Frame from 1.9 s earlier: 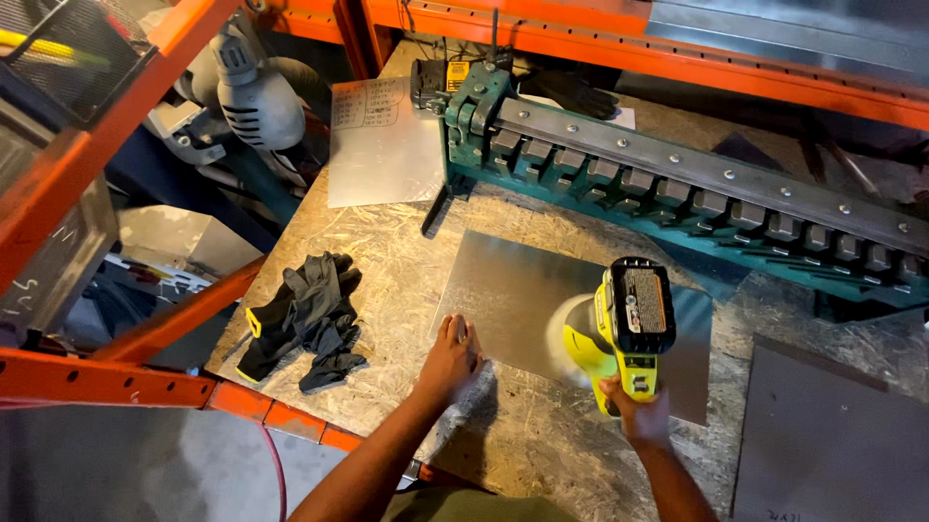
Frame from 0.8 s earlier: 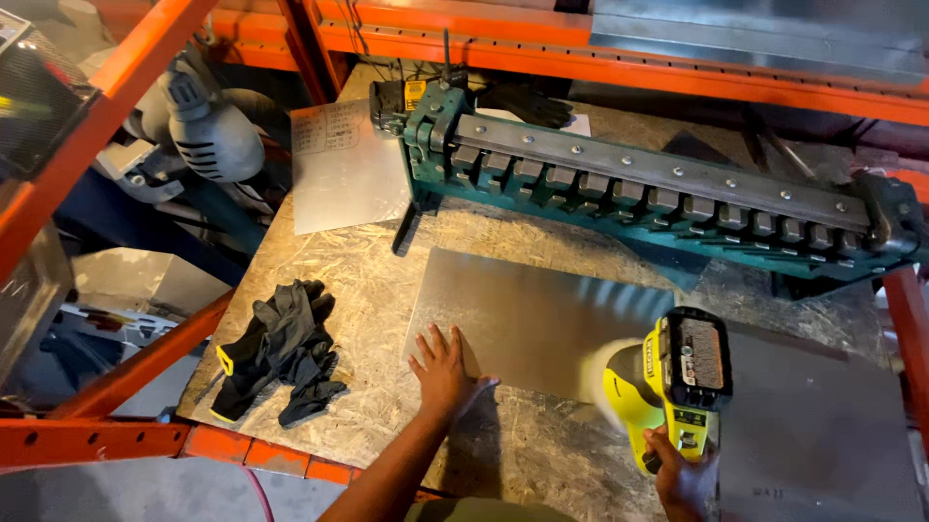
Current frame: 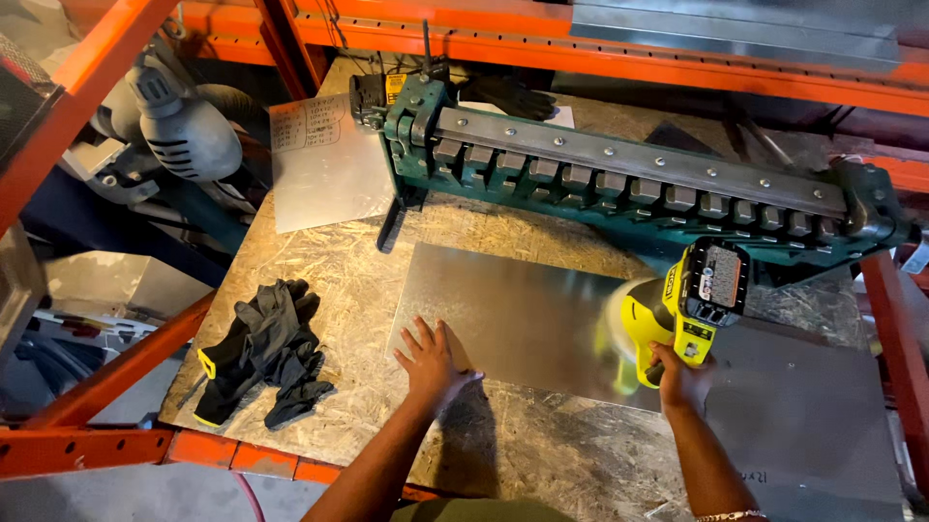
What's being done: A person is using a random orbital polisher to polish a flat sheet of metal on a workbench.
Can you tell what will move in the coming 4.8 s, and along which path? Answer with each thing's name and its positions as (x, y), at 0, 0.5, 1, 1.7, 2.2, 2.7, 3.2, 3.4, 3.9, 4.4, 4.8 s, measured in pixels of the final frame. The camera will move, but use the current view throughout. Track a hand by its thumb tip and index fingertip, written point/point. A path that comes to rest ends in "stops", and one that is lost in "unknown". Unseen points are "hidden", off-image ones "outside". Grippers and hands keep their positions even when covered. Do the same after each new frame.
yellow-green cordless orbital polisher: (679, 313) (684, 312) (654, 350) (641, 334) (638, 304) (562, 282) (487, 264) (455, 254) (460, 261) (590, 290) (676, 311)
left hand: (477, 379)/(438, 322) (470, 376)/(436, 317) (479, 375)/(437, 320) (476, 378)/(436, 322) (470, 382)/(435, 325) (471, 383)/(434, 326) (469, 382)/(434, 328) (470, 382)/(435, 329) (462, 369)/(427, 338) stops
right hand: (649, 338)/(658, 358) (653, 345)/(665, 352) (640, 395)/(652, 394) (619, 375)/(630, 379) (610, 335)/(624, 342) (541, 325)/(551, 327) (482, 306)/(491, 308) (452, 300)/(460, 301) (465, 305)/(472, 306) (580, 329)/(589, 332) (655, 349)/(665, 348)

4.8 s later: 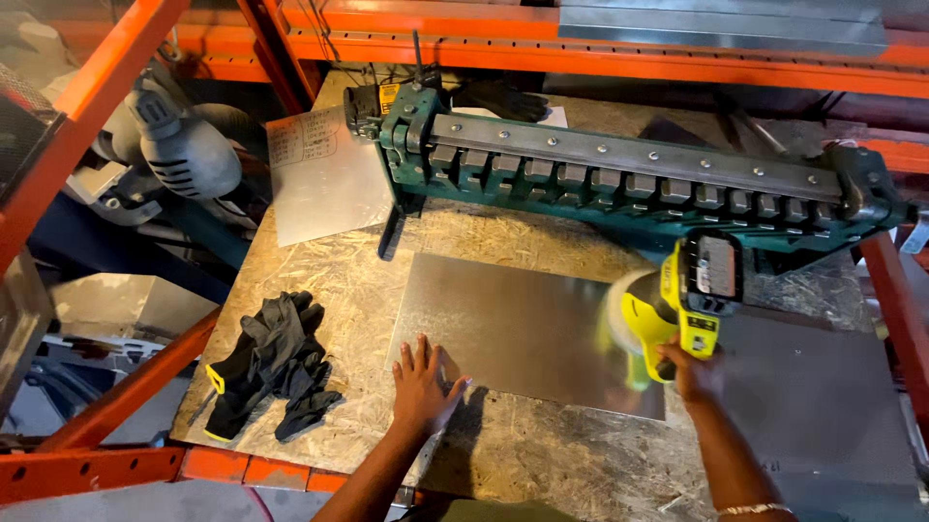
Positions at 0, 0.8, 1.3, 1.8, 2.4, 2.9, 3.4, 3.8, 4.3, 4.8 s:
yellow-green cordless orbital polisher: (678, 306) (575, 302) (495, 285) (428, 281) (527, 295) (646, 311) (674, 345) (625, 342) (541, 324) (464, 300)
left hand: (468, 378)/(437, 345) (464, 391)/(438, 349) (466, 392)/(438, 357) (460, 401)/(436, 361) (458, 396)/(435, 367) (459, 397)/(437, 366) (462, 398)/(438, 364) (462, 401)/(438, 365) (460, 406)/(434, 368) (458, 412)/(431, 371)
right hand: (659, 345)/(669, 343) (566, 356)/(572, 353) (497, 337)/(504, 334) (439, 332)/(446, 328) (531, 345)/(537, 342) (631, 355)/(639, 353) (659, 394)/(669, 390) (612, 399)/(621, 395) (539, 381)/(546, 380) (465, 358)/(475, 352)

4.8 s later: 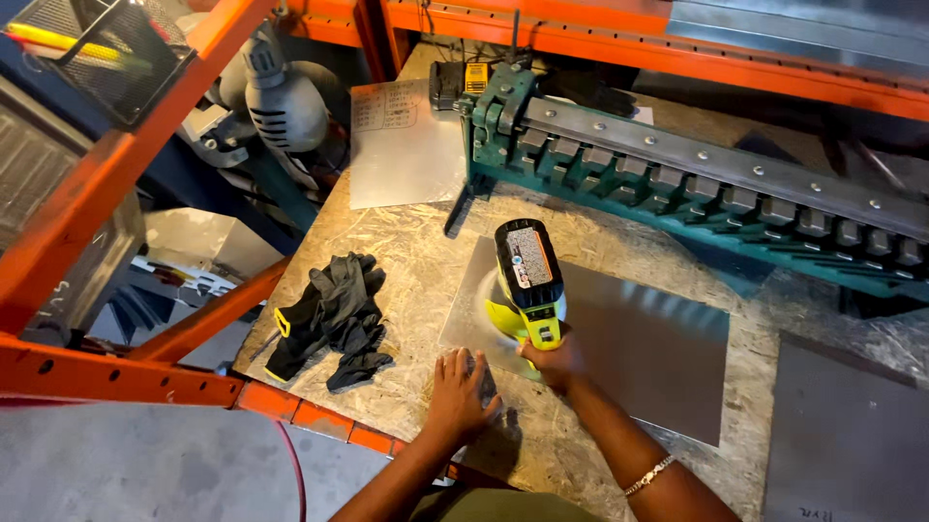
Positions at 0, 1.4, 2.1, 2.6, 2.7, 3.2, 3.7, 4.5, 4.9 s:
yellow-green cordless orbital polisher: (525, 289) (661, 333) (743, 385) (684, 384) (671, 376) (583, 338) (527, 314) (629, 342) (709, 371)
left hand: (500, 398)/(480, 353) (502, 388)/(481, 379) (509, 382)/(483, 378) (508, 387)/(482, 377) (507, 389)/(482, 375) (505, 389)/(486, 366) (488, 395)/(476, 358) (498, 382)/(482, 353) (499, 383)/(482, 352)
right hand: (518, 346)/(528, 343) (644, 384)/(656, 380) (713, 439)/(727, 439) (663, 442)/(672, 441) (652, 437)/(664, 433) (582, 405)/(590, 404) (535, 378)/(544, 374) (625, 398)/(635, 393) (689, 428)/(700, 424)

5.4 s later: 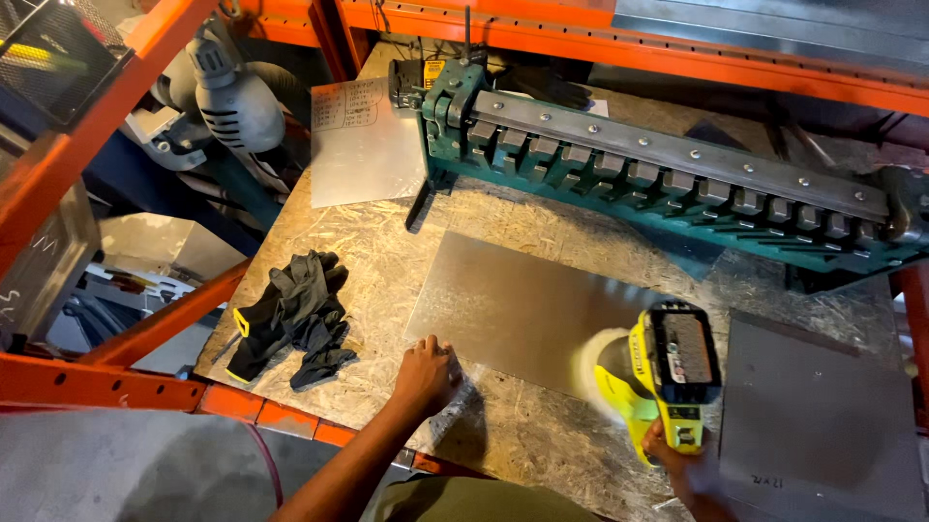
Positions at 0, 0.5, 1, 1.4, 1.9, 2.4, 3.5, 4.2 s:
yellow-green cordless orbital polisher: (658, 378) (553, 341) (499, 312) (497, 307) (514, 311) (514, 313) (444, 290) (440, 294)
left hand: (461, 374)/(444, 350) (457, 378)/(444, 344) (445, 377)/(434, 335) (442, 372)/(432, 331) (445, 372)/(434, 335) (443, 375)/(435, 334) (460, 336)/(448, 324) (447, 341)/(447, 346)
right hand: (642, 437)/(654, 434) (557, 406)/(562, 401) (509, 377)/(517, 372) (506, 371)/(514, 367) (517, 375)/(525, 372) (515, 378)/(523, 375) (537, 364)/(550, 336) (579, 380)/(621, 345)

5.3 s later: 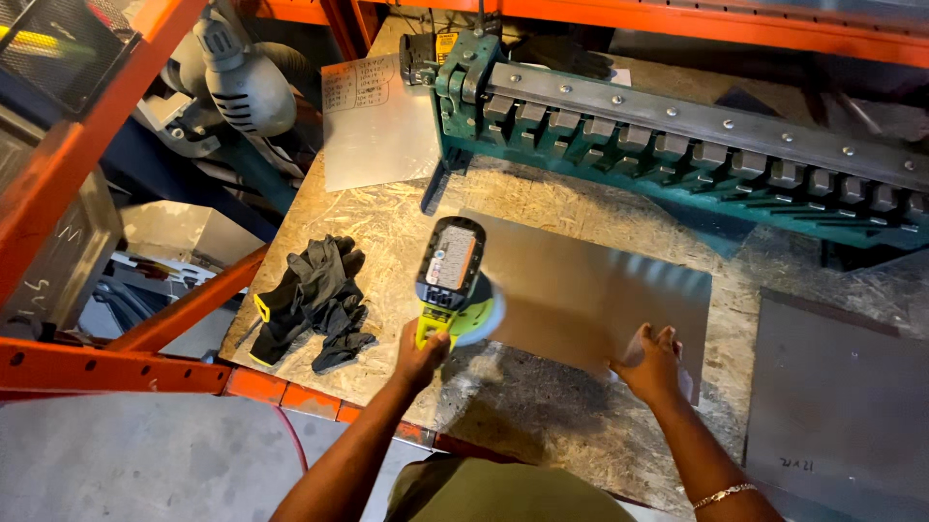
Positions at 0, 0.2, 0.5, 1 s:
yellow-green cordless orbital polisher: (456, 284) (481, 279) (505, 267) (465, 278)
left hand: (446, 330)/(443, 338) (475, 326)/(470, 331) (504, 311)/(498, 317) (460, 319)/(455, 325)

